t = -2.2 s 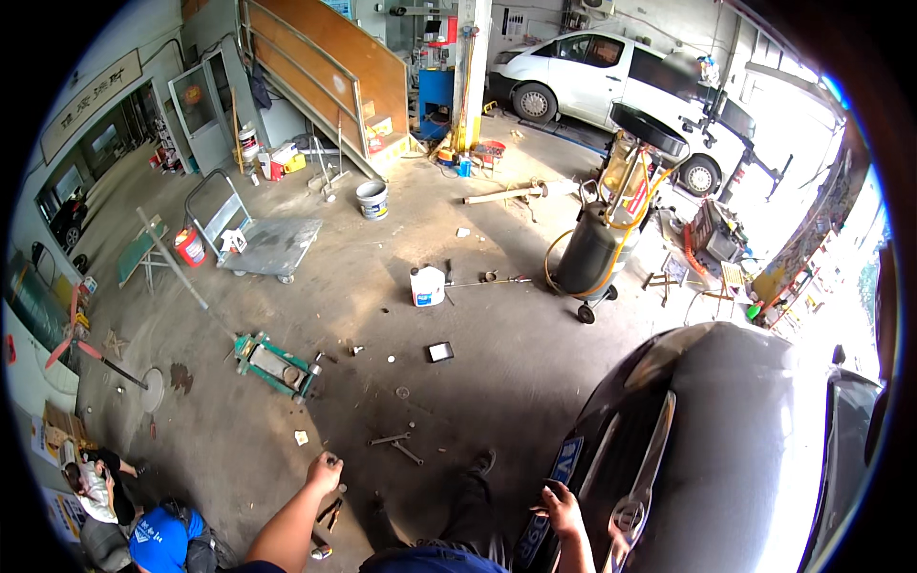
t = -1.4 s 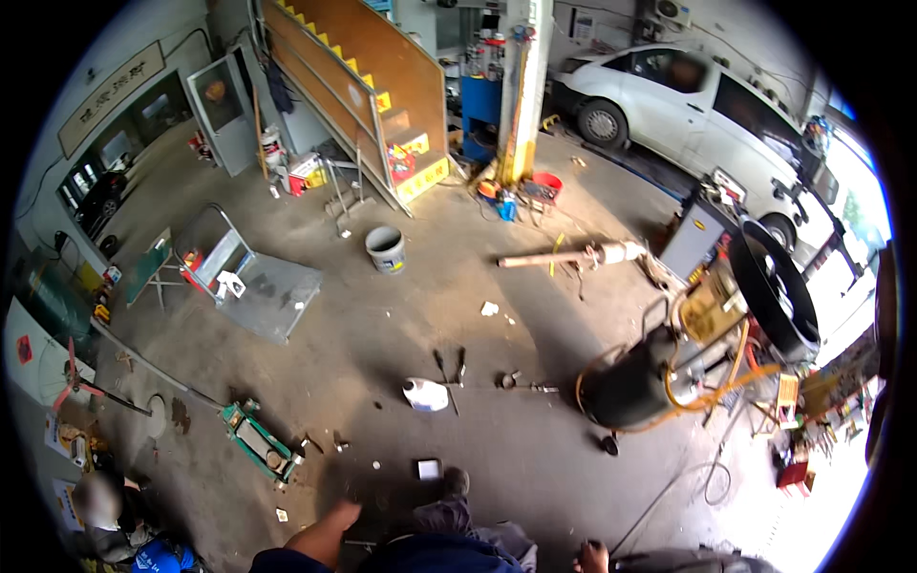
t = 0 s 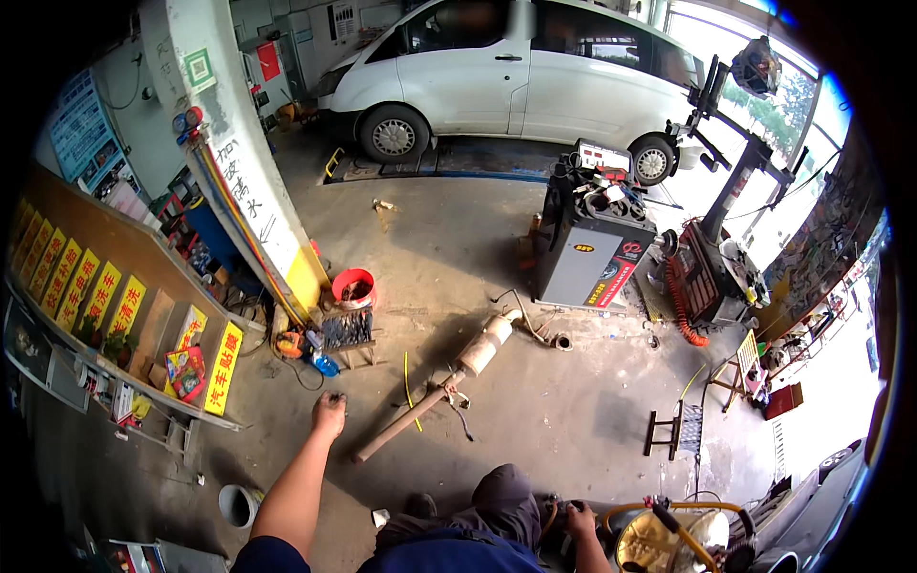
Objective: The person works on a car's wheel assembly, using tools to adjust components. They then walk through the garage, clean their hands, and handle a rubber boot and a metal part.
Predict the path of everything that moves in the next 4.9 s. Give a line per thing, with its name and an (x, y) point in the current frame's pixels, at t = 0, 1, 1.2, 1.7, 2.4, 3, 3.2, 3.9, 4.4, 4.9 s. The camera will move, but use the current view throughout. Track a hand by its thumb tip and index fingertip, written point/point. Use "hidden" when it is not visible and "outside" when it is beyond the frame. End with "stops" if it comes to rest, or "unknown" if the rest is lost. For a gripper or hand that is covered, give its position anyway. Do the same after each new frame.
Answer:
crumpled grease-stained paper wad: hidden (267, 230) (267, 230) (267, 230) (267, 230) (267, 230) (267, 230) (267, 230) (265, 225) (223, 168)
left hand: (345, 402)/(340, 404) (365, 340)/(361, 349) (358, 284)/(353, 289) (344, 212)/(339, 217) (318, 203)/(318, 211) (264, 159)/(262, 165) (263, 165)/(261, 170) (251, 206)/(256, 209) (249, 213)/(252, 215) (222, 172)/(226, 174)
right hand: (566, 506)/(571, 504) (558, 284)/(557, 288) (544, 272)/(545, 281) (487, 203)/(491, 208) (379, 137)/(381, 139) (353, 150)/(355, 152) (321, 152)/(322, 152) (267, 216)/(269, 218) (266, 224)/(267, 225) (230, 166)/(224, 167)

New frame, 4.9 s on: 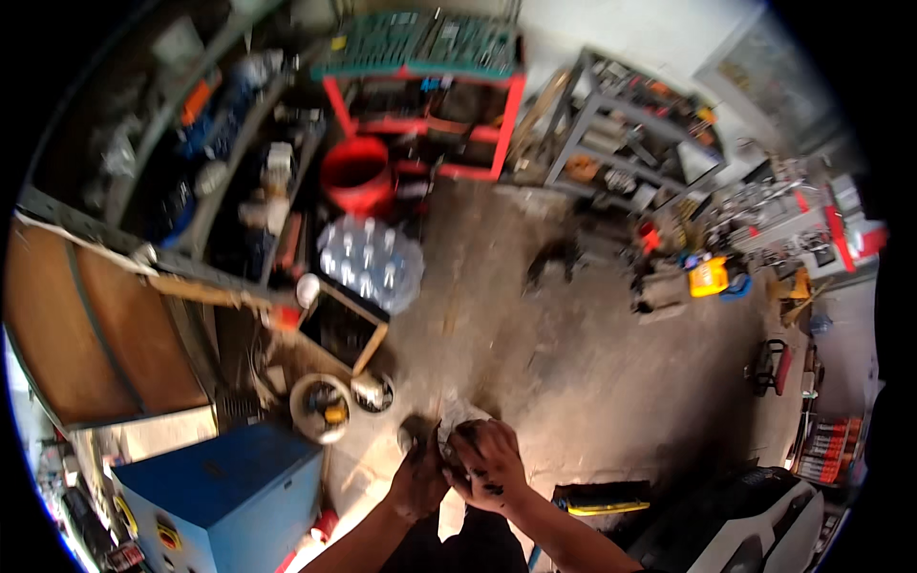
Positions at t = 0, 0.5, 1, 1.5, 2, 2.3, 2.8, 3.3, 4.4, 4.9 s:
crumpled grease-stained paper wad: (457, 423) (427, 560) (466, 511) outside (469, 532) (436, 514) (453, 512) (425, 516) (472, 548) outside
left hand: (409, 438)/(450, 421) outside/(441, 535) outside outside/(433, 571) outside outside/(313, 566) (338, 540)/(335, 438) (391, 554)/(288, 478) outside/(351, 506) (384, 545)/(394, 499)
right hand: (450, 470)/(452, 437) outside/(429, 568) (503, 524)/(481, 499) outside (501, 558)/(483, 541) (438, 566)/(448, 534) (460, 550)/(449, 498) (419, 530)/(415, 491) outside/(455, 547) outside

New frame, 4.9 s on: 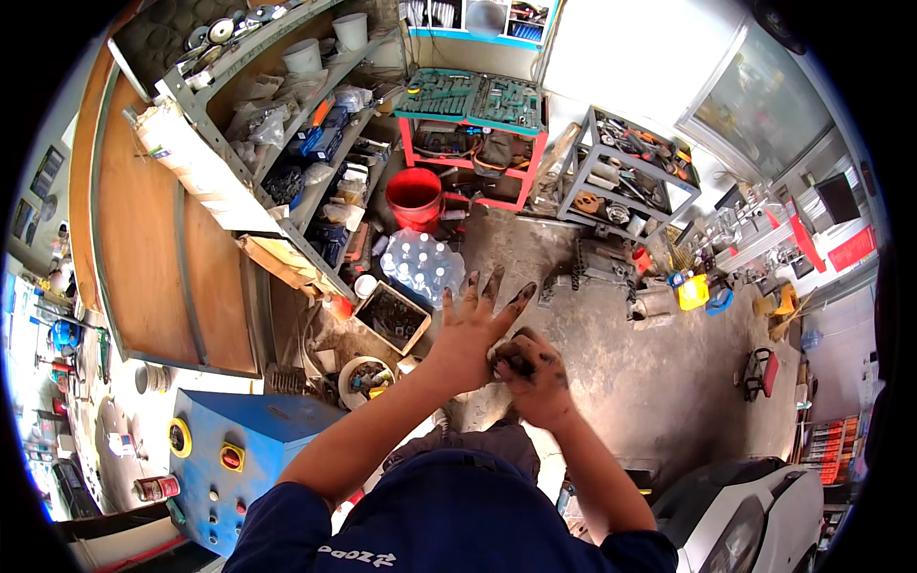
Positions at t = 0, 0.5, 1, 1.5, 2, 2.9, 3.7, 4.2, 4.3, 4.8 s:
crumpled grease-stained paper wad: (504, 364) (506, 359) (527, 362) (563, 355) (668, 319) (764, 363) (770, 368) (747, 355) (749, 345) (724, 372)
left hand: (499, 357)/(525, 288) (498, 364)/(491, 289) (504, 351)/(504, 307) (549, 355)/(569, 332) (668, 325)/(666, 319) (766, 359)/(763, 354) (765, 365)/(770, 367) (740, 352)/(753, 348) (741, 350)/(756, 342) (726, 360)/(741, 354)
right hand: (504, 365)/(505, 357) (519, 359)/(511, 343) (533, 348)/(521, 346) (577, 358)/(555, 345) (727, 357)/(692, 337) (756, 368)/(785, 368) (734, 358)/(745, 336) (723, 380)/(726, 363) (726, 378)/(727, 360) (705, 386)/(705, 372)

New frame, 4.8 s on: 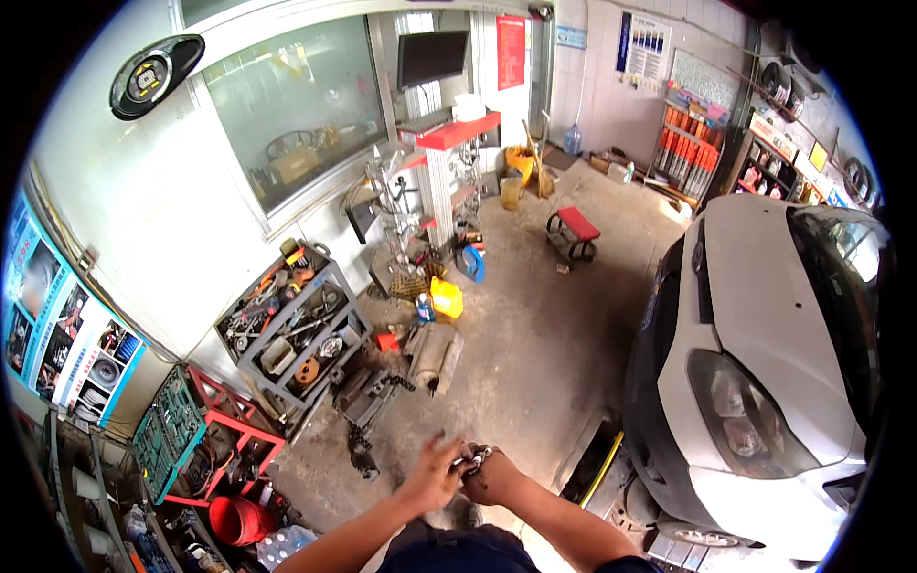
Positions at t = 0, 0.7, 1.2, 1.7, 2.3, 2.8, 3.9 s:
crumpled grease-stained paper wad: (470, 458) (447, 419) (437, 307) (497, 221) (523, 182) hidden hidden
white tissue sheet: (467, 100) (467, 100) (467, 100) (467, 100) (467, 100) (467, 100) (475, 123)
left hand: (451, 459)/(456, 435) (406, 408)/(418, 389) (384, 289)/(418, 283) (467, 194)/(494, 195) (488, 173)/(483, 171) (421, 180)/(425, 185) (466, 122)/(468, 124)
right hand: (470, 492)/(459, 473) (444, 421)/(444, 410) (431, 308)/(433, 297) (498, 220)/(499, 215) (531, 179)/(529, 180) (478, 105)/(478, 97) (488, 114)/(479, 109)

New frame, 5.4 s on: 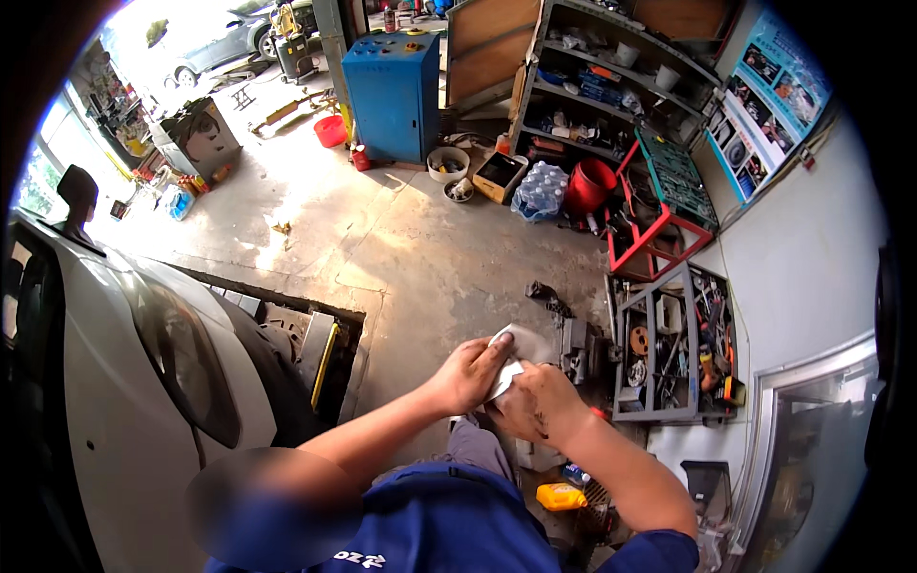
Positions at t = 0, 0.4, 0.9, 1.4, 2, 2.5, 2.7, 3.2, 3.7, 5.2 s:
white tissue sheet: (513, 358) (481, 309) (426, 152) (410, 136) (387, 123) (365, 105) (372, 105) (389, 105) (378, 119) (386, 110)
left hand: (495, 337)/(498, 352) (500, 259)/(491, 299) (409, 156)/(426, 166) (404, 136)/(423, 142) (378, 113)/(404, 116) (348, 114)/(382, 110) (358, 114)/(392, 115) (384, 116)/(409, 125) (376, 121)/(396, 126) (383, 164)/(393, 146)
right hand: (499, 404)/(504, 402) (510, 302)/(497, 303) (454, 155)/(450, 125) (415, 129)/(412, 116) (384, 121)/(388, 130) (365, 136)/(370, 117) (376, 129)/(374, 116) (375, 124)/(381, 122) (377, 135)/(385, 132) (401, 104)/(397, 110)

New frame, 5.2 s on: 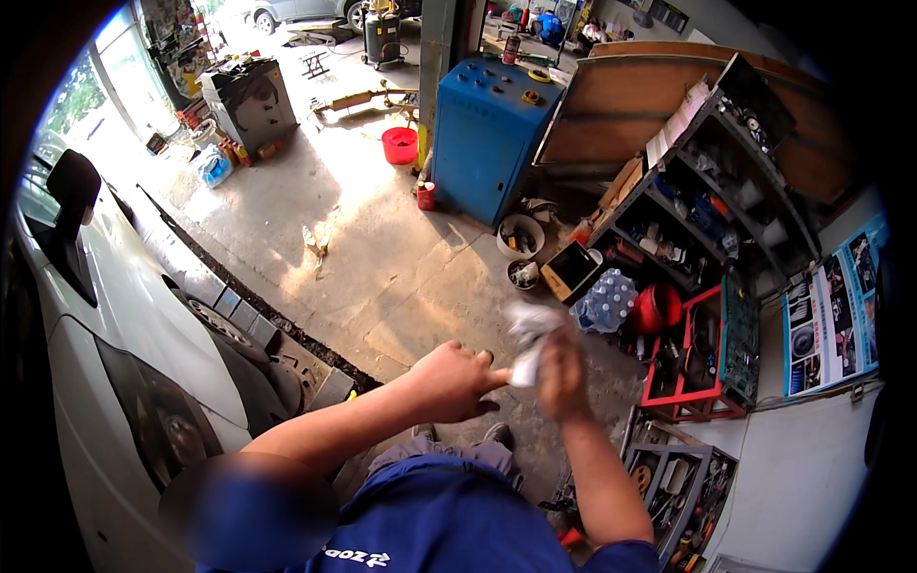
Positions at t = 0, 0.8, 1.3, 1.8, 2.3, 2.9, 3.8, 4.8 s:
white tissue sheet: (532, 341) (489, 362) (506, 420) (502, 419) (552, 371) (507, 401) (461, 357) (515, 384)
left hand: (493, 407)/(514, 376) (477, 404)/(515, 395) (477, 445)/(491, 441) (460, 418)/(460, 412) (481, 423)/(519, 410) (466, 407)/(476, 402) (492, 402)/(509, 367) (493, 385)/(480, 302)
right hand: (556, 338)/(541, 328) (512, 388)/(497, 345) (502, 432)/(517, 411) (489, 362)/(491, 386) (562, 325)/(540, 333) (520, 364)/(519, 377) (472, 379)/(459, 362) (536, 392)/(523, 380)

